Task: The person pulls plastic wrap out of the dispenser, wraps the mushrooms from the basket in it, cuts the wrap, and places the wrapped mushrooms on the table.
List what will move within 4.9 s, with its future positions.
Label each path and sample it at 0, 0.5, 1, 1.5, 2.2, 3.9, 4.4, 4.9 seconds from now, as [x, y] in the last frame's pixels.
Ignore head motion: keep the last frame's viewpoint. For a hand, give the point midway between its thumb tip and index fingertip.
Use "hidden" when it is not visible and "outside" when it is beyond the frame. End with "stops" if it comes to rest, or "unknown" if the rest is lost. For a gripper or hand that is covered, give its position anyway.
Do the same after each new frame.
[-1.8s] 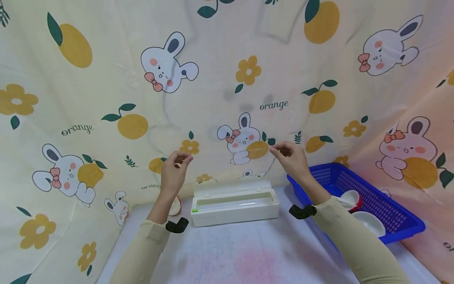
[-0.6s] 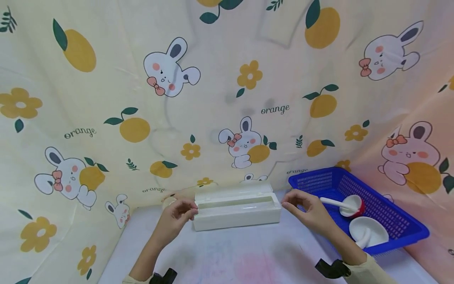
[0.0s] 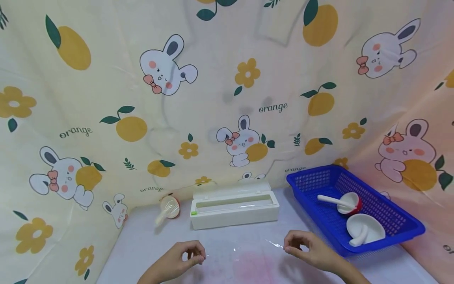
clear plastic wrap sheet: [240, 234] [240, 246] [241, 248] [242, 252] stops
red-capped toy mushroom: [365, 230] [365, 230] [365, 230] [365, 230] [365, 230] [364, 229] [360, 227] [357, 224]
left hand: [209, 259] [212, 276] [213, 272] [215, 276] [216, 272] stops
right hand: [290, 249] [289, 268] [289, 273] [291, 265] [317, 226] [372, 213] unknown

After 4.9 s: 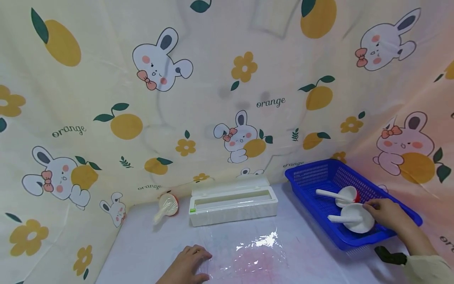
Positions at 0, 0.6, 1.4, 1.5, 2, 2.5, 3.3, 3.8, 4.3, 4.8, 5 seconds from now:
clear plastic wrap sheet: [243, 248] [243, 248] [241, 248] [241, 249] [239, 250] [237, 250] [234, 242] [235, 238] [239, 236] stops
red-capped toy mushroom: [355, 219] [332, 195] [264, 223] [257, 228] [246, 236] [242, 237] [241, 237] [242, 234] stops
left hand: [216, 268] [216, 268] [214, 270] [213, 273] [212, 278] [211, 270] [225, 234] [230, 241] stops
right hand: [367, 206] [347, 186] [274, 211] [268, 216] [256, 225] [251, 227] [247, 227] [257, 231] [273, 263] [271, 245] [265, 233]

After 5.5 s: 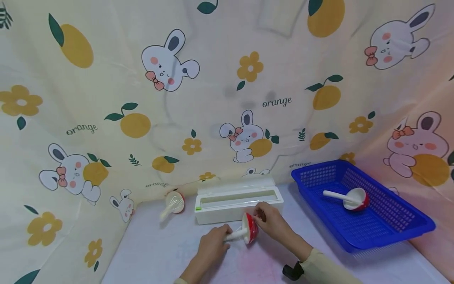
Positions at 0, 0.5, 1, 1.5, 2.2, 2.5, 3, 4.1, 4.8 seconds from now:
clear plastic wrap sheet: [240, 229] [239, 228] [239, 224] [235, 217] [234, 208] [233, 198] [233, 188] [233, 176] [233, 174]
red-capped toy mushroom: [246, 230] [246, 230] [244, 223] [241, 214] [241, 203] [241, 193] [241, 179] [240, 162] [240, 159]
left hand: [235, 239] [231, 237] [229, 230] [227, 219] [227, 207] [225, 198] [225, 182] [224, 166] [223, 163]
right hand: [258, 216] [253, 219] [254, 216] [250, 213] [248, 203] [248, 192] [247, 180] [247, 164] [247, 161]

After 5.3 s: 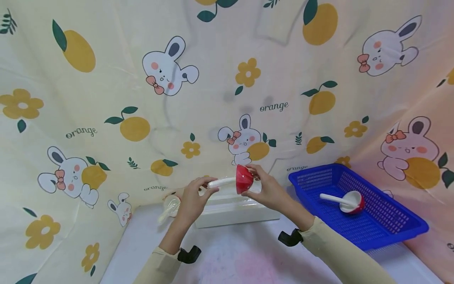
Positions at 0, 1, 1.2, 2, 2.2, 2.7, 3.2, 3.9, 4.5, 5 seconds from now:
clear plastic wrap sheet: [231, 190] [235, 225] [235, 226] [234, 215] [233, 214] [231, 209] [232, 198] [231, 189] [230, 182] [229, 176]
red-capped toy mushroom: [240, 180] [245, 228] [245, 228] [241, 215] [241, 214] [240, 209] [241, 197] [238, 183] [238, 175] [237, 169]
left hand: [222, 185] [229, 236] [230, 236] [226, 215] [226, 212] [225, 204] [226, 199] [222, 185] [221, 176] [220, 170]
right hand: [247, 181] [252, 227] [253, 227] [249, 214] [249, 211] [247, 210] [248, 198] [247, 184] [246, 175] [246, 170]

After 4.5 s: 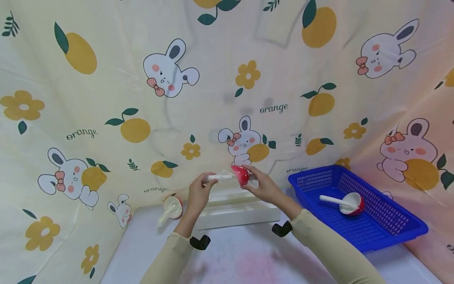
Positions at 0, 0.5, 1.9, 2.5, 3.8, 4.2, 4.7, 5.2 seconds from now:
clear plastic wrap sheet: [230, 183] [229, 178] [236, 215] [236, 224] [233, 228] [228, 229] stops
red-capped toy mushroom: [238, 176] [237, 170] [243, 215] [242, 226] [239, 230] stops
left hand: [221, 177] [220, 171] [227, 219] [229, 230] [209, 225] [200, 215] [207, 211] [209, 209]
right hand: [246, 177] [246, 171] [253, 214] [254, 226] [245, 218] [238, 208] [234, 202] [232, 200]

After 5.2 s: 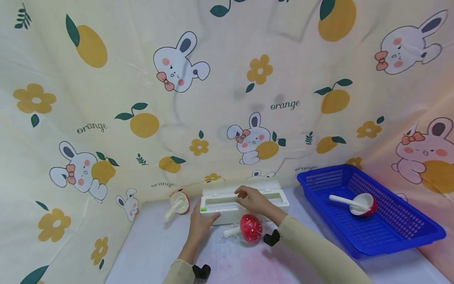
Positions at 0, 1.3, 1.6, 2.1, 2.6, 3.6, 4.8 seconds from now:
green slide cutter: [203, 209] [203, 209] [203, 209] [203, 209] [203, 209] [203, 209] [215, 208]
right hand: [239, 198] [220, 202] [216, 205] [212, 206] [210, 208] [210, 209] [222, 208]

